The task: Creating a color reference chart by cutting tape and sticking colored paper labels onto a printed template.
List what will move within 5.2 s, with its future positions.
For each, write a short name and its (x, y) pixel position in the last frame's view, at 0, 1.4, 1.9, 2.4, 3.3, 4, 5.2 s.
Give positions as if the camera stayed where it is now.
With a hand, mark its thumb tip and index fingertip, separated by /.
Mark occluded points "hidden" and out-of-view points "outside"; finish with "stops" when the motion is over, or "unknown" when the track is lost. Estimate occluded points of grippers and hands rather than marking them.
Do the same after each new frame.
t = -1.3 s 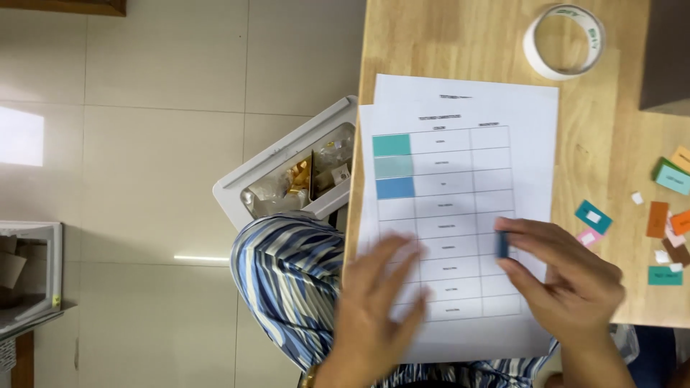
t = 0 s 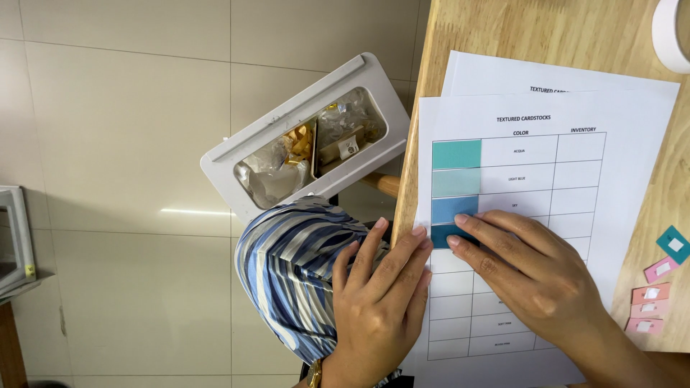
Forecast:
teal cardstock swatch: (674, 245) (674, 245) (674, 245) (684, 236) outside (680, 208) outside
left hand: (422, 269)/(430, 243) (420, 270)/(432, 239) (503, 299)/(505, 268) (670, 234)/(682, 228) (679, 210)/outside (682, 216)/outside outside
right hand: (465, 248)/(455, 238) (483, 254)/(468, 238) (667, 276)/outside outside outside (681, 218)/(686, 219) outside

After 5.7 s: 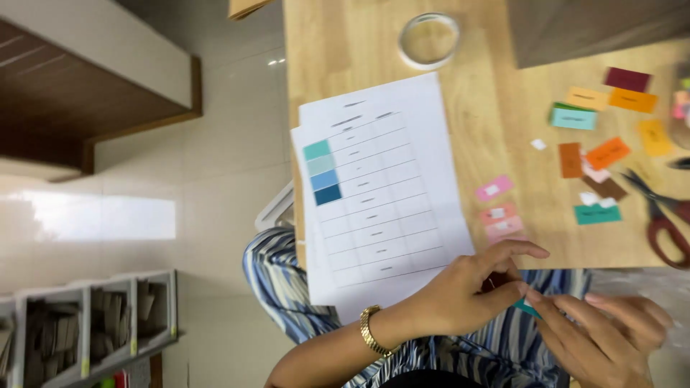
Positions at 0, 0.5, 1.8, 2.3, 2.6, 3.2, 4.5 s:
teal cardstock swatch: (527, 307) (514, 305) (488, 262) (491, 259) (492, 253) (487, 261) hidden
left hand: (519, 286)/(544, 255) (488, 299)/(505, 247) (484, 281)/(473, 237) (483, 277)/(478, 232) (483, 272)/(484, 235) (480, 270)/(484, 239) (484, 261)/(496, 239)
right hand: (528, 317)/(534, 299) (532, 378)/(531, 317) (508, 267)/(496, 259) (504, 267)/(501, 260) (504, 260)/(502, 251) (503, 262)/(496, 251) (500, 255)/(497, 250)

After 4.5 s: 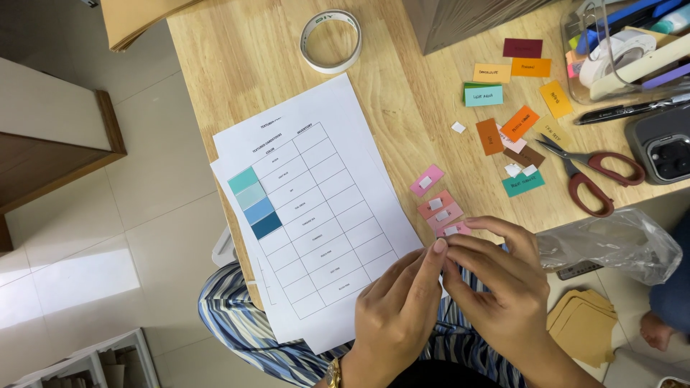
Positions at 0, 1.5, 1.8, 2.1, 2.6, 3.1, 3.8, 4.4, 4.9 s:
teal cardstock swatch: hidden (458, 256) (459, 263) (465, 275) (496, 264) (491, 274) (474, 291) (476, 261) (477, 252)
left hand: (432, 263)/(436, 243) (441, 272)/(445, 254) (442, 274)/(440, 242) (443, 287)/(437, 246) unknown
right hand: (447, 252)/(442, 248) (448, 263)/(461, 235) (451, 271)/(466, 239) (458, 282)/(473, 249) (488, 272)/(495, 261) (480, 278)/(494, 274) (470, 282)/(488, 276) (482, 269)/(486, 261) (497, 264)/(483, 254)

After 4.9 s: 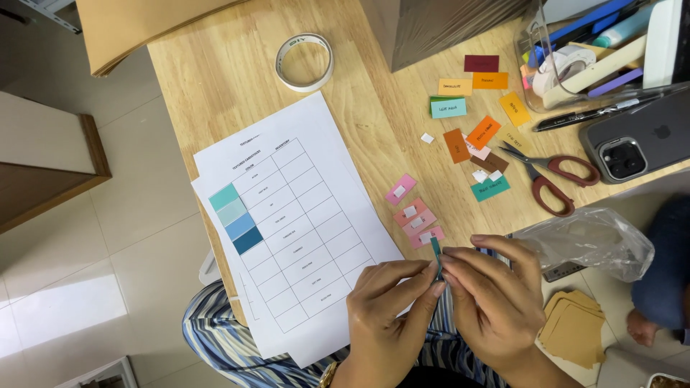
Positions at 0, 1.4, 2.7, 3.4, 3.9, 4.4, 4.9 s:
teal cardstock swatch: (437, 258) (396, 262) (317, 228) (258, 257) (249, 257) stops
left hand: (440, 281)/(438, 271) (385, 274)/(389, 258) (228, 280)/(226, 269) (231, 274)/(228, 274) (236, 272)/(232, 272) (232, 271)/(232, 272) (236, 270)/(234, 266)
right hand: (454, 268)/(443, 259) (482, 175)/(489, 189) (320, 239)/(315, 215) (261, 260)/(255, 260) stops

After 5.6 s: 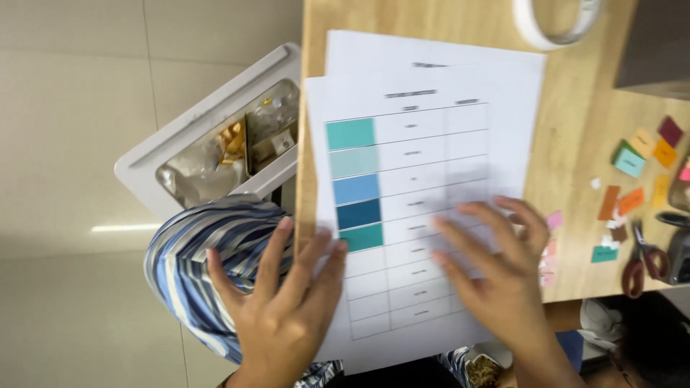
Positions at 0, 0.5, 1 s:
bright pink cardstock swatch: (554, 220) (566, 220) (567, 270)
left hand: (343, 250)/(341, 250) (394, 293)/(388, 267) (539, 355)/(547, 333)
right hand: (433, 248)/(438, 221) (580, 250)/(584, 225) (560, 304)/(580, 279)

